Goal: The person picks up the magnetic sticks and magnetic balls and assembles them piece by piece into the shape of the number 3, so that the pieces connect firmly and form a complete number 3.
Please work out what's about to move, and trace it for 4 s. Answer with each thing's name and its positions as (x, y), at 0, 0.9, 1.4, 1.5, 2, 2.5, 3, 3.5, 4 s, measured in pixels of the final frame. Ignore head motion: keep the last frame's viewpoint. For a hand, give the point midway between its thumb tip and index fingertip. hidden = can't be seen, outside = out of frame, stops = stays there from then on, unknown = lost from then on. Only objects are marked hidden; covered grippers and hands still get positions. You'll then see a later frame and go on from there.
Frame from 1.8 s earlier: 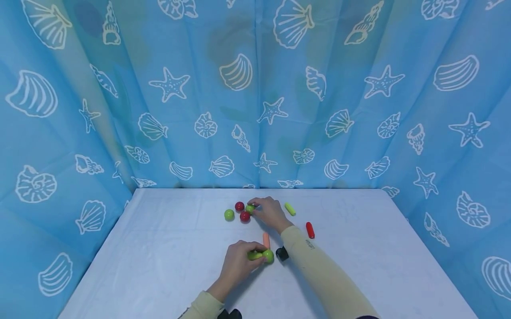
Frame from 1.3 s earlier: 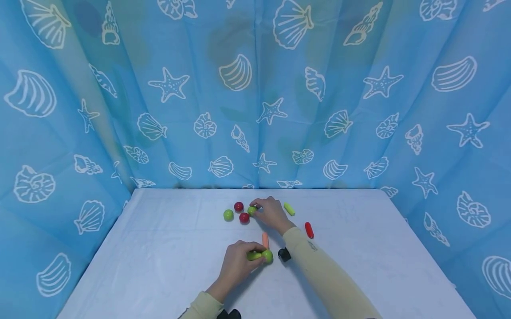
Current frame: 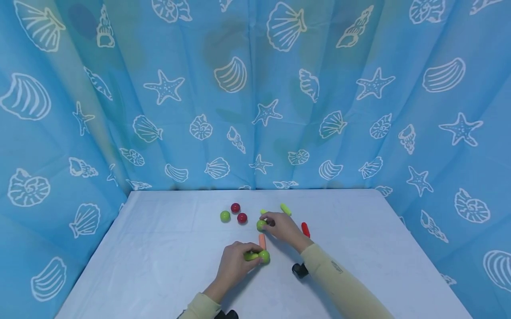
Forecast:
right hand: (264, 221) (266, 225) (265, 225) (265, 225) (265, 226) (266, 228) (266, 228) (272, 216) (270, 211)

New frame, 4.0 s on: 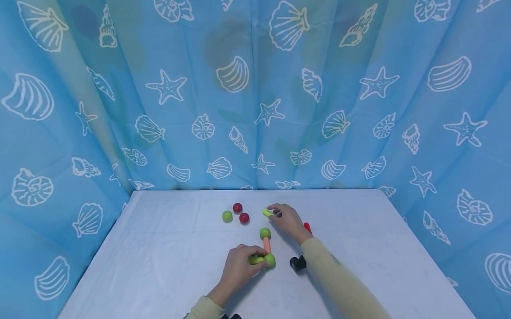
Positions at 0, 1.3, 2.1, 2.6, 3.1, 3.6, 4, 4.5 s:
lime magnetic stick: (269, 214) (273, 225) (268, 217) (265, 218) stops
right hand: (272, 211) (274, 222) (271, 215) (268, 216) stops

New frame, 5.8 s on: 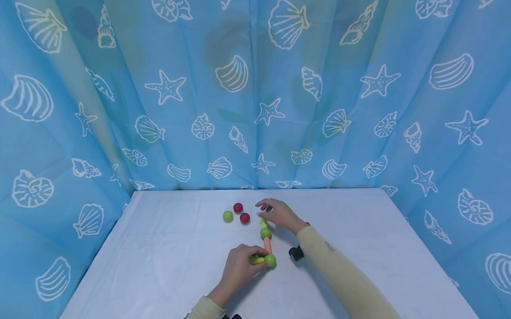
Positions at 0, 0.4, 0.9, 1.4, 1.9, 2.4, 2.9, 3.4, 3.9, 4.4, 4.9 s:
red magnetic ball: (245, 218) (245, 218) (244, 218) (250, 215) (257, 211) (261, 209) (264, 211) (263, 211) (264, 212) stops
right hand: (262, 209) (251, 213) (249, 216) (254, 213) (261, 208) (265, 206) (267, 208) (267, 208) (268, 208) (270, 209) (274, 209)

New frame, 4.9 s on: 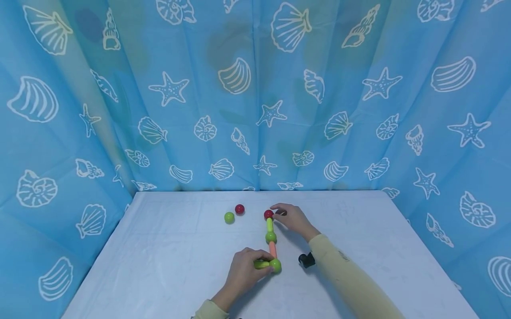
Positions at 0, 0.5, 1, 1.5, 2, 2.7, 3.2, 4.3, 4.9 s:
lime magnetic stick: (290, 211) (290, 211) (289, 211) (290, 211) (286, 215) (285, 220) (285, 220) (282, 214) (269, 209)
right hand: (275, 210) (289, 210) (294, 208) (292, 210) (289, 213) (288, 219) (288, 219) (287, 213) (272, 207)

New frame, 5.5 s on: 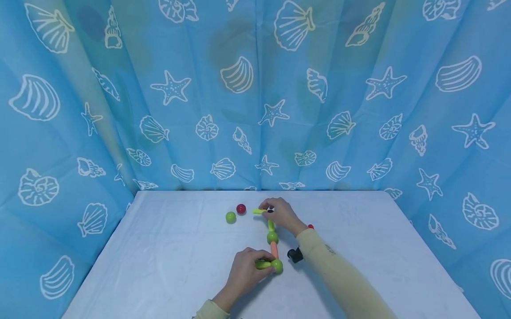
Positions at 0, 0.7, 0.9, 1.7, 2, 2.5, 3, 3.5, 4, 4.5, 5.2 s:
left hand: (280, 259) (279, 259) (279, 259) (279, 259) (279, 259) (279, 259) (279, 259) (279, 257) (264, 242) (249, 227) (243, 211)

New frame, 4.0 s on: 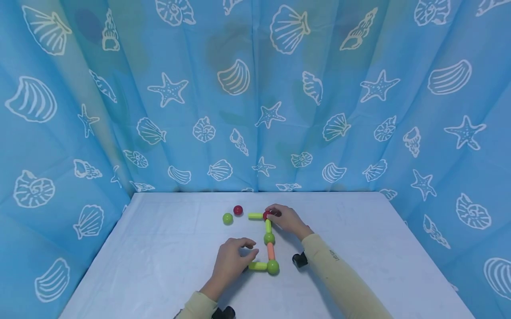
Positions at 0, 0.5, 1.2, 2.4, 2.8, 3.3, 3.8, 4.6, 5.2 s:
left hand: (261, 243) (246, 228) (240, 213) (245, 210) stops
right hand: (270, 212) (270, 213) (270, 212) (270, 212) (271, 212) (271, 212) (270, 212) (271, 212) (280, 219)

